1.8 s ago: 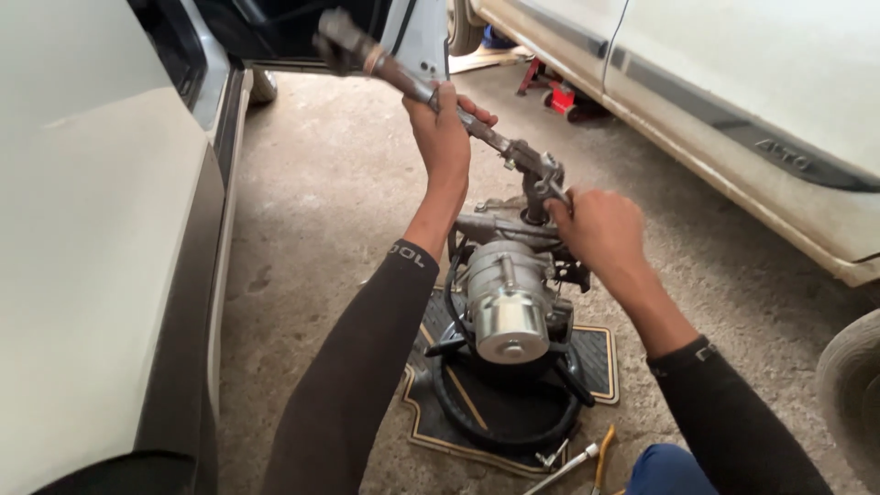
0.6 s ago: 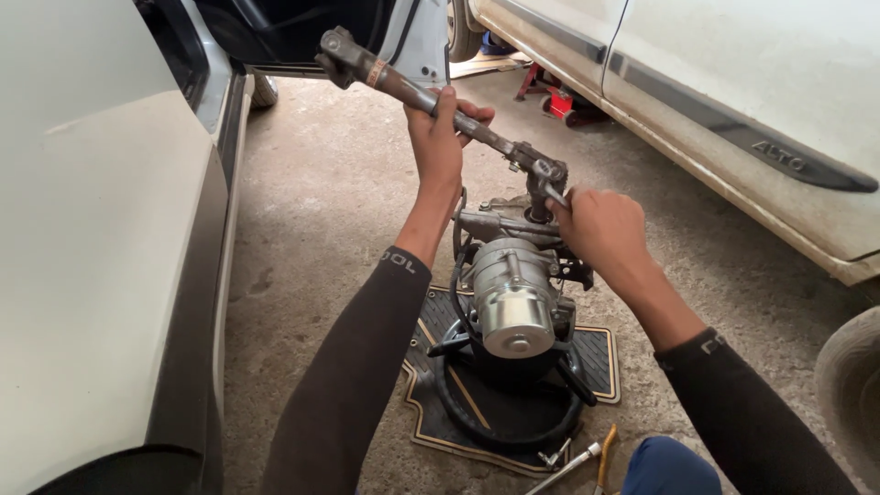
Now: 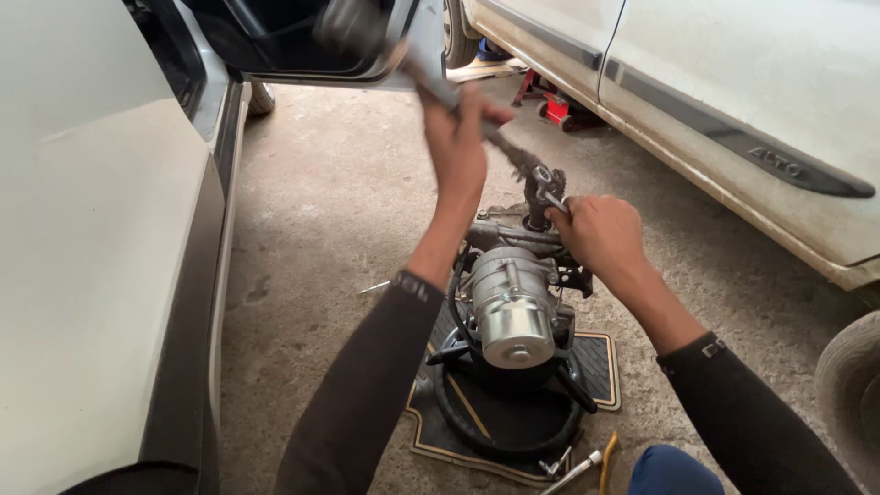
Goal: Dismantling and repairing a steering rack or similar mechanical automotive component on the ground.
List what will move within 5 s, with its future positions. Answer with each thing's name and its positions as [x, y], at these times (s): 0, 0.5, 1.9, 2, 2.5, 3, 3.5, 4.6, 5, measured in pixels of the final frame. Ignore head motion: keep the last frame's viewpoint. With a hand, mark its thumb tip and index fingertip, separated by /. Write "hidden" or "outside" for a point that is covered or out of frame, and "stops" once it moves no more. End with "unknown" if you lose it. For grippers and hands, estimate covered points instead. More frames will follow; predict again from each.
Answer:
steering shaft with universal joints: [451, 102] [429, 185] [482, 92] [458, 113] [489, 86] [506, 109] [436, 179] [456, 143] [438, 175]
left hand: [468, 89]/[459, 73] [422, 164]/[417, 165] [497, 69]/[475, 57] [469, 94]/[452, 89] [513, 84]/[493, 65] [534, 101]/[502, 69] [436, 160]/[431, 158] [477, 137]/[467, 123] [442, 164]/[434, 158]
right hand: [549, 213]/[575, 226] [543, 215]/[569, 224] [546, 218]/[570, 229] [547, 218]/[571, 228] [548, 218]/[571, 230] [549, 223]/[574, 224] [551, 222]/[575, 208] [550, 226]/[576, 223] [549, 214]/[578, 213]

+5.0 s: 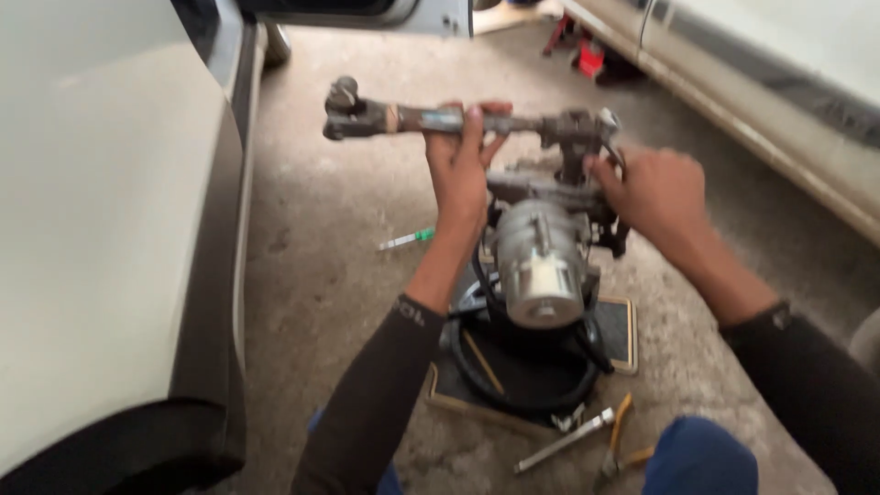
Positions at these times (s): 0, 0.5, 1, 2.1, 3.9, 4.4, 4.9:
small silver spanner: [619, 162] [605, 172] [604, 169] [609, 184] hidden [691, 389] [691, 389]

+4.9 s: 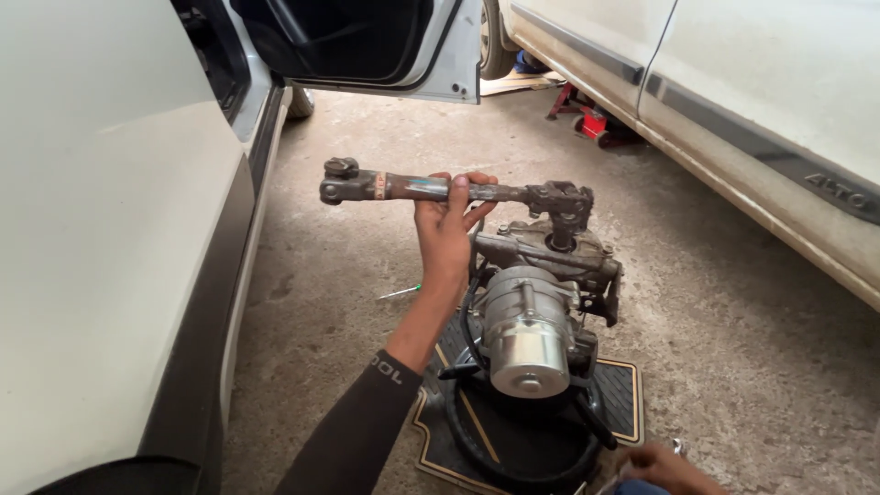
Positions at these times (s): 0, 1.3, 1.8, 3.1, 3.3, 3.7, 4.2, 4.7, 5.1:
steering shaft with universal joints: [457, 191] [479, 111] [500, 131] [509, 113] [487, 109] [488, 115] [486, 105] [492, 109] [497, 112]
chrome socket extension bar: hidden [798, 164] [628, 261] [609, 246] [604, 259] [608, 227] [612, 213] [603, 223] [587, 257]
left hand: [458, 177]/[454, 177] [482, 76]/[483, 80] [492, 89]/[486, 97] [523, 52]/[517, 108] [505, 53]/[503, 110] [501, 53]/[500, 111] [492, 47]/[495, 105] [505, 53]/[508, 110] [494, 37]/[500, 96]

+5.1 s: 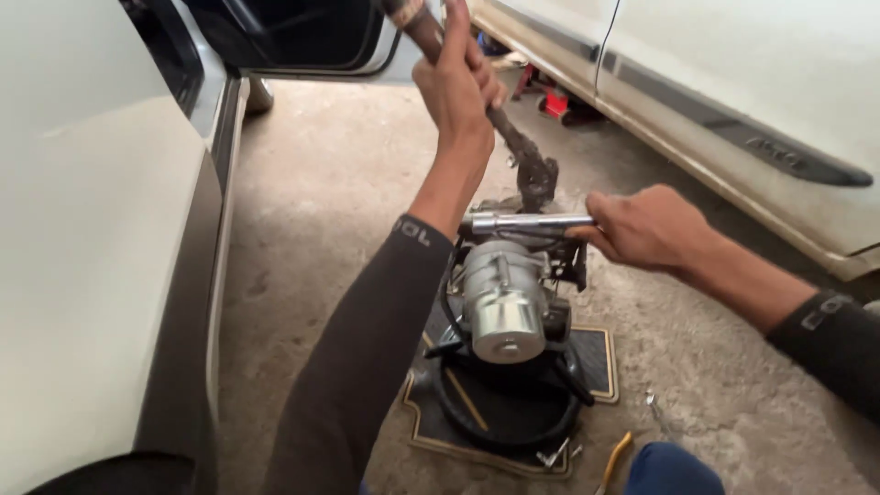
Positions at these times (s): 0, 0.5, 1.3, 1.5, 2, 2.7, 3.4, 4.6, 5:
steering shaft with universal joints: [466, 83] [470, 84] [472, 72] [468, 76] [481, 72] [477, 71] [484, 75] [490, 79] [492, 62]
chrome socket extension bar: [561, 221] [550, 227] [566, 205] [559, 221] [571, 215] [547, 237] [566, 200] [574, 204] [556, 239]
left hand: [458, 7]/[467, 66] [462, 12]/[474, 69] [460, 7]/[475, 69] [459, 12]/[472, 74] outside/[487, 48] outside/[489, 60] outside/[499, 56] outside/[504, 49] outside/[510, 41]
right hand: [576, 220]/[619, 213] [564, 223]/[606, 215] [563, 236]/[603, 231] [566, 243]/[604, 234] [568, 241]/[607, 234] [565, 232]/[600, 221] [560, 210]/[607, 215] [567, 238]/[608, 229] [569, 238]/[608, 231]

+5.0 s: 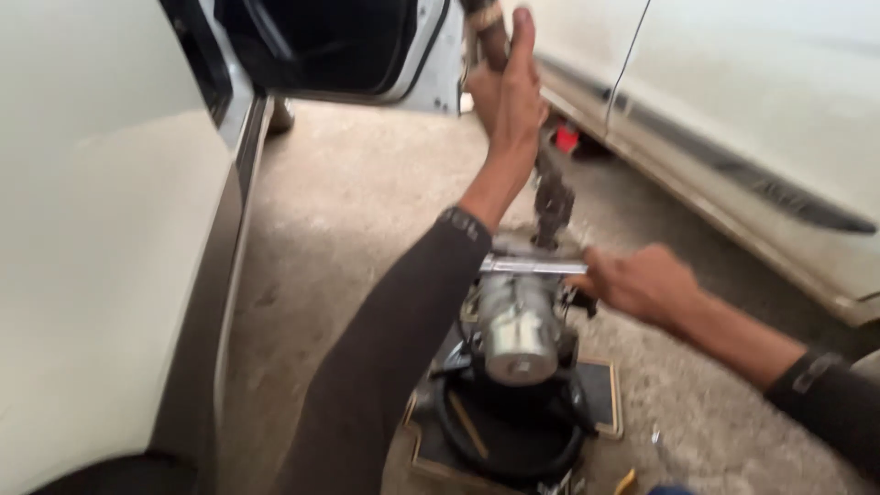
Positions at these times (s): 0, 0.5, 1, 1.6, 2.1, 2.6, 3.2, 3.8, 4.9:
steering shaft with universal joints: [512, 99] [512, 101] [517, 110] [511, 102] [513, 102] [507, 100] [506, 98] [501, 105] [488, 115]
chrome socket extension bar: [562, 267] [567, 272] [583, 246] [559, 271] [568, 252] [575, 243] [565, 262] [579, 239] [577, 235]
left hand: [527, 33]/[529, 82] [528, 30]/[530, 84] [531, 34]/[530, 87] [529, 38]/[530, 88] [529, 34]/[532, 88] [522, 40]/[526, 88] [517, 32]/[521, 85] [512, 37]/[518, 87] [496, 52]/[505, 102]
right hand: [576, 266]/[613, 262] [584, 270]/[623, 261] [583, 245]/[622, 243] [585, 262]/[622, 254] [581, 255]/[616, 246] [579, 251]/[615, 250] [577, 262]/[615, 264] [572, 265]/[609, 257] [569, 262]/[604, 253]

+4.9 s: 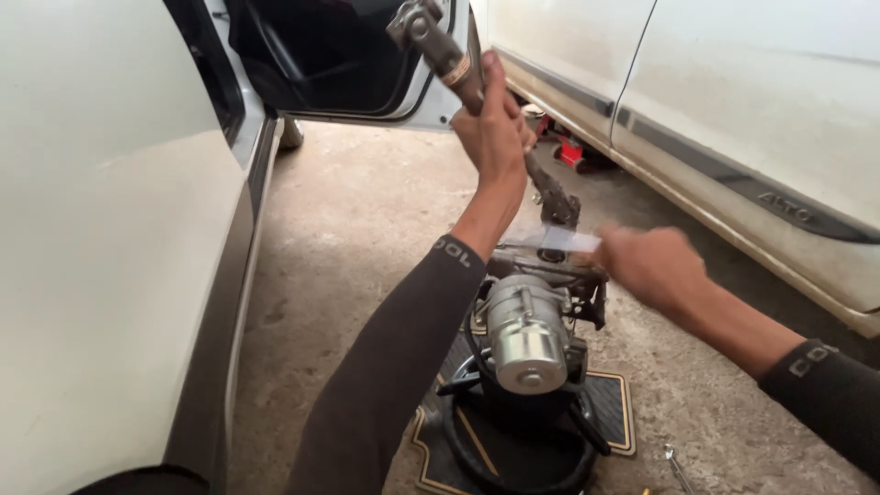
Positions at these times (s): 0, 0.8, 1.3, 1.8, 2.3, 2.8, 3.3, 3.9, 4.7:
steering shaft with universal joints: [491, 125] [483, 120] [481, 124] [485, 135] [486, 125] [487, 119] [482, 119] [492, 115] [498, 105]
chrome socket extension bar: [580, 242] [564, 268] [581, 243] [593, 240] [590, 240] [576, 269] [595, 225] [571, 270] [582, 254]
left hand: [497, 63]/[507, 112] [469, 56]/[486, 109] [478, 71]/[495, 116] [477, 71]/[496, 117] [477, 64]/[495, 111] [477, 56]/[495, 105] [476, 58]/[497, 108] [491, 47]/[506, 97] [502, 43]/[515, 91]
right hand: [573, 269]/[607, 260] [581, 263]/[613, 261] [586, 258]/[621, 261] [596, 257]/[632, 254] [594, 276]/[627, 259] [601, 264]/[636, 256] [609, 275]/[641, 260] [598, 277]/[629, 273] [588, 285]/[615, 281]

